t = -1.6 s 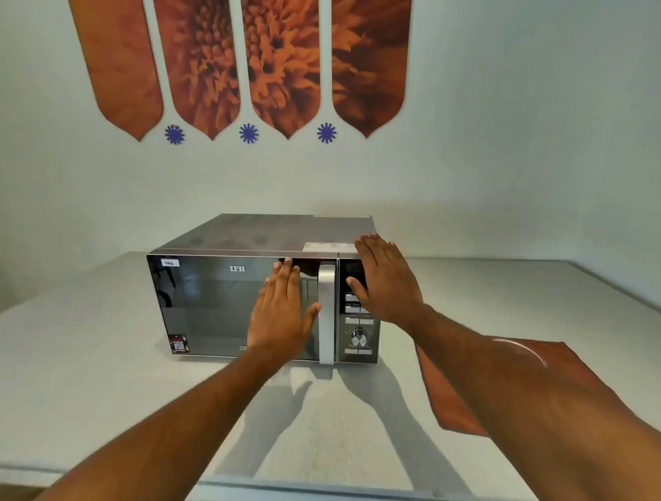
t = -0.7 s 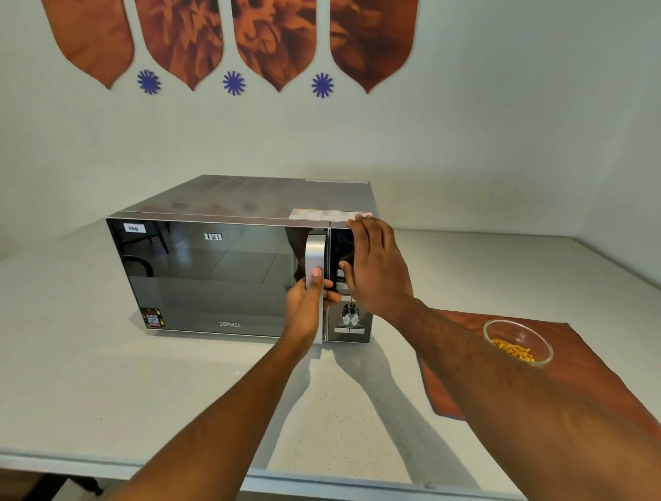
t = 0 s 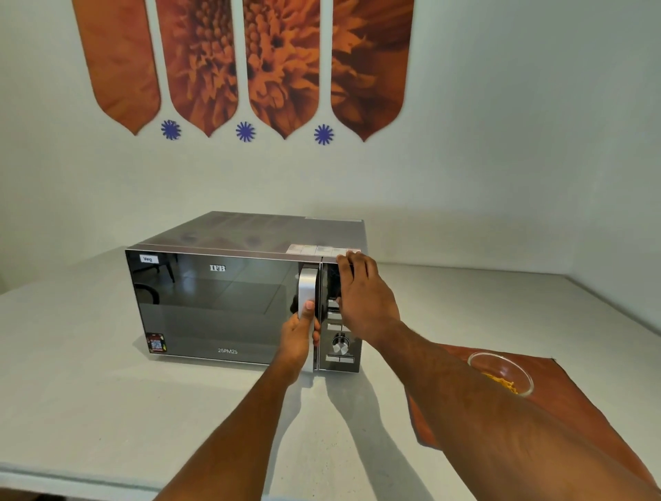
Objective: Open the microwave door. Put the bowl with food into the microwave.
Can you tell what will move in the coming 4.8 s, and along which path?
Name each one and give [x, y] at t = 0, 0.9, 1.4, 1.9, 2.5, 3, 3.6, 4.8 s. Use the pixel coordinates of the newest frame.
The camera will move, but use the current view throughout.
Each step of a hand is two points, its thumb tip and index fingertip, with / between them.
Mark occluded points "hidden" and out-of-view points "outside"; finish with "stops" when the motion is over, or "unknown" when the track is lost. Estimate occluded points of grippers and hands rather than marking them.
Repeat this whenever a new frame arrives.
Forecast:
microwave door: [227, 308] [190, 355] [142, 381] [58, 387] [31, 377] [23, 381] [59, 353] [59, 353]
left hand: [311, 303]/[319, 328] [208, 287]/[187, 271] [152, 331]/[147, 332] [54, 358]/[8, 314] outside [63, 354]/[3, 301] [334, 309]/[307, 263] [478, 363]/[477, 363]
right hand: [343, 301]/[345, 255] [331, 290]/[343, 259] [337, 294]/[342, 257] [335, 294]/[343, 259] [328, 295]/[343, 261] [324, 290]/[339, 256] [426, 300]/[441, 281] [522, 367]/[504, 372]

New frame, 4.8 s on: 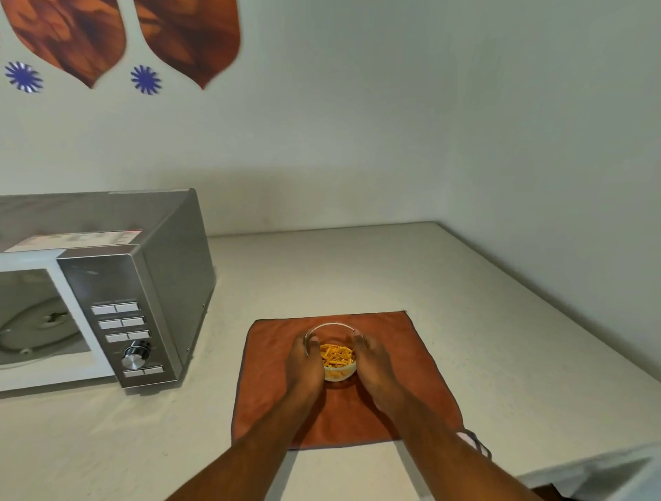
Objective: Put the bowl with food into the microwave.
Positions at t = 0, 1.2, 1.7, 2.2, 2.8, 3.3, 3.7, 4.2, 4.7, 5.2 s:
glass bowl with yellow food: [335, 353] [161, 399] outside outside [23, 308] [36, 302] [48, 303] [51, 306] [53, 308] [42, 308]
left hand: [312, 336]/[317, 334] [122, 381]/[145, 363] outside outside outside outside/[6, 301] outside/[19, 305] outside/[17, 309] outside/[17, 317] outside/[14, 321]
right hand: [357, 330]/[344, 338] [201, 362]/[184, 354] [40, 371]/[25, 364] [39, 316]/[17, 316] [51, 282]/[67, 285] [62, 282]/[70, 287] [77, 284]/[78, 296] [78, 286]/[77, 296] [76, 284]/[80, 295] [55, 299]/[66, 303]

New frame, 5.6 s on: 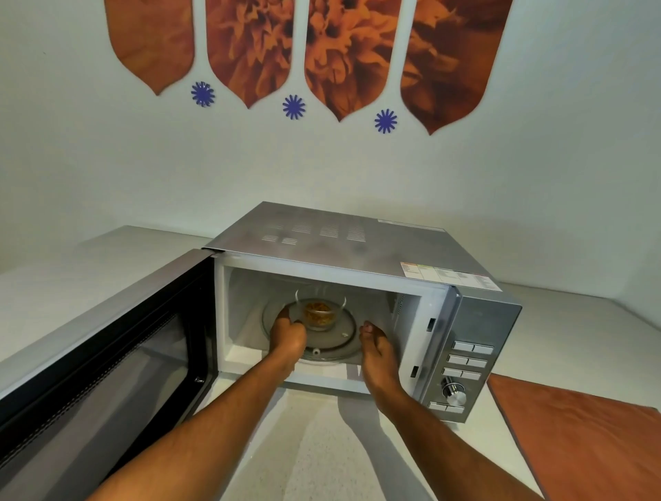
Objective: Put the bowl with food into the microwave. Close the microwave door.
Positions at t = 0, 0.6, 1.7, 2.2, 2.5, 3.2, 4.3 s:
microwave door: [103, 377] [103, 377] [77, 451] outside outside [348, 394] [338, 356]
left hand: [293, 325]/[290, 306] [261, 362]/[242, 331] outside outside outside [454, 356]/[454, 386] [450, 299]/[458, 341]
right hand: [366, 328]/[358, 338] [371, 355]/[374, 334] [479, 350]/[481, 294] [493, 351]/[484, 304] [507, 347]/[489, 297] [488, 322]/[480, 296] [471, 315]/[469, 288]

